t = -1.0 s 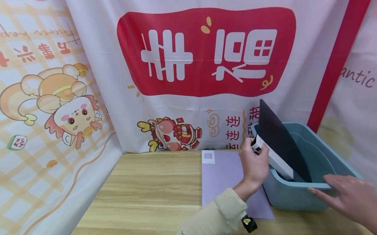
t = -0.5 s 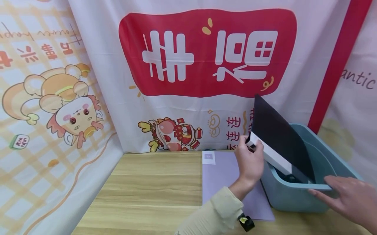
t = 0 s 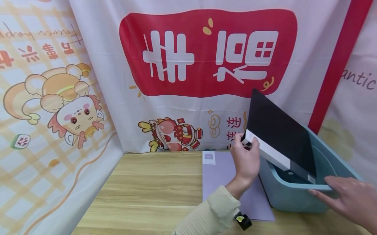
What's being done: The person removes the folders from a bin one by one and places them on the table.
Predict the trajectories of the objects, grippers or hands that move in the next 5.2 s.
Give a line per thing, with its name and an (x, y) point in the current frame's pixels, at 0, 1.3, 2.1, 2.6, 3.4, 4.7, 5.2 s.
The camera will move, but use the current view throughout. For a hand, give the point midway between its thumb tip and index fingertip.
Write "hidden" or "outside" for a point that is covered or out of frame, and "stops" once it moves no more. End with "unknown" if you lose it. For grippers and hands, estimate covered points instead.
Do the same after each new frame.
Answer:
black folder with white spine: (279, 137) (270, 125) (257, 124) (249, 123) (234, 122) (213, 130) (205, 136)
left hand: (251, 137) (232, 129) (217, 127) (210, 126) (195, 127) (176, 133) (168, 136)

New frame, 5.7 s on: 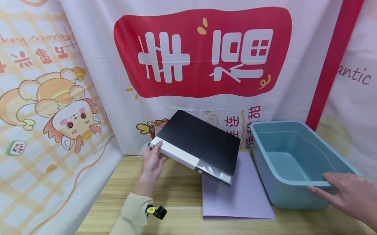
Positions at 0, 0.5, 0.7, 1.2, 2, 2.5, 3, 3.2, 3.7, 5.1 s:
black folder with white spine: (198, 145) (195, 151) (193, 154) (189, 161) (185, 168) (180, 171) (175, 174) (174, 175) (171, 178) (171, 184)
left hand: (158, 140) (154, 142) (153, 143) (150, 144) (148, 146) (147, 147) (144, 147) (143, 147) (143, 146) (152, 153)

